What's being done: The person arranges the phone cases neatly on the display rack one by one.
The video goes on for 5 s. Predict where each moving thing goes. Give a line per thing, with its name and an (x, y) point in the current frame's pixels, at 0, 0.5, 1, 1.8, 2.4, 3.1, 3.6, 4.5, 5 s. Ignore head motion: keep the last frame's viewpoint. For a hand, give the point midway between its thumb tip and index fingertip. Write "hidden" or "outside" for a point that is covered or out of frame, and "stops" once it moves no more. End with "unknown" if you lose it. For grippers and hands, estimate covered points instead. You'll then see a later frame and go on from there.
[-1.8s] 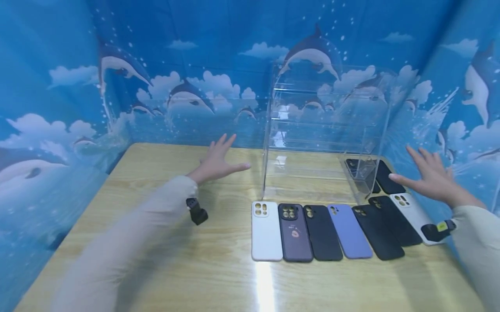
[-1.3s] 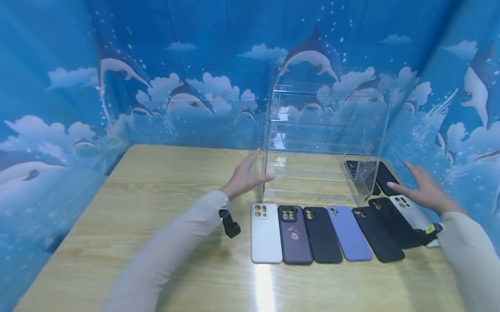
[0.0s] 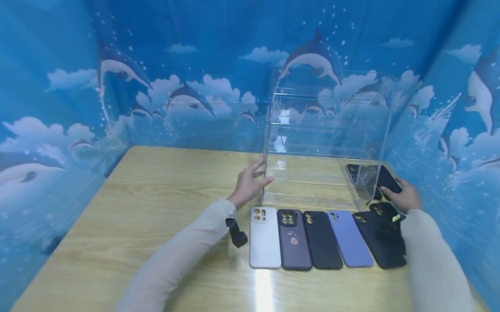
black phone case with diagonal lens holes: (388, 182) (385, 181) (385, 181) (402, 167) (409, 149) (425, 109) (413, 81) (390, 54) (381, 56)
right hand: (391, 181) (389, 184) (391, 188) (408, 174) (412, 159) (414, 121) (408, 91) (381, 64) (377, 64)

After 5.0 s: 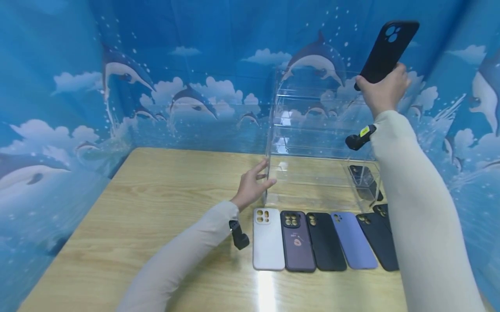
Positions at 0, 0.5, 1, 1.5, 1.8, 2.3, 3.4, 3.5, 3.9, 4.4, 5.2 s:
black phone case with diagonal lens holes: (384, 57) (376, 63) (374, 66) stops
right hand: (381, 66) (378, 71) (376, 73) (380, 72) (384, 69) (412, 84) (381, 173) (377, 177) (367, 185) (364, 187) (373, 183)

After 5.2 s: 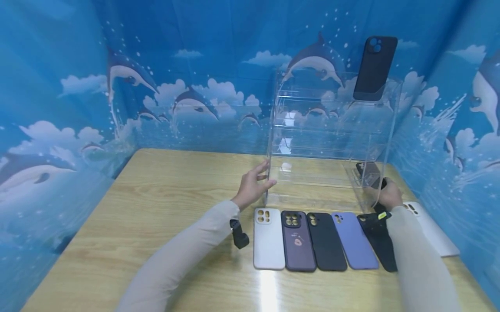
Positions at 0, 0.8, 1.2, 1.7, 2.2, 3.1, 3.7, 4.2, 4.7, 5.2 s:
black phone case with vertical lens holes: (373, 179) (401, 153) (415, 131) (417, 93) (381, 63) (348, 54) (338, 63) stops
right hand: (374, 183) (406, 156) (419, 134) (418, 96) (380, 68) (348, 58) (340, 66) stops

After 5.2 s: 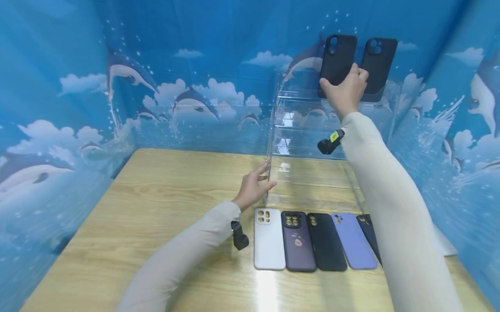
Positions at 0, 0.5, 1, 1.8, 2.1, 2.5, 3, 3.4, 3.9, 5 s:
white phone case: (445, 243) (445, 243) (445, 243) (445, 243) (445, 243) (434, 228) (431, 227) (428, 225) (424, 225) (418, 191)
right hand: (341, 68) (365, 79) (393, 115) (423, 189) (419, 210) (419, 217) (421, 218) (421, 218) (422, 218) (413, 181)

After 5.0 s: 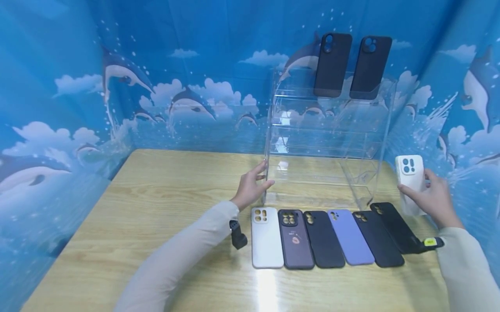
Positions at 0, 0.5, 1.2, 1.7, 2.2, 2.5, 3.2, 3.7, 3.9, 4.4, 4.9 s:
white phone case: (412, 185) (400, 149) (357, 98) (336, 61) (326, 42) (319, 45) (303, 56) (299, 60) stops
right hand: (409, 177) (400, 140) (360, 88) (339, 53) (328, 34) (322, 37) (305, 48) (300, 51) (298, 52) (301, 54) (315, 60)

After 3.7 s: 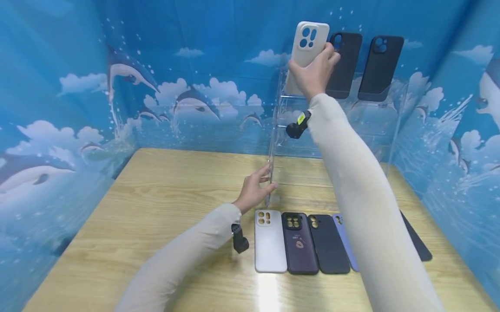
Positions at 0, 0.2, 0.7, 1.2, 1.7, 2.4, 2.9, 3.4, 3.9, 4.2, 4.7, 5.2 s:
black phone case: (414, 237) (414, 237) (414, 237) (414, 237) (414, 237) (414, 237) (414, 237) (413, 239) (413, 238) (413, 235) (412, 235) (420, 221)
right hand: (308, 50) (306, 51) (309, 53) (324, 60) (357, 91) (394, 154) (401, 203) (401, 219) (401, 220) (401, 221) (401, 220) (409, 200)

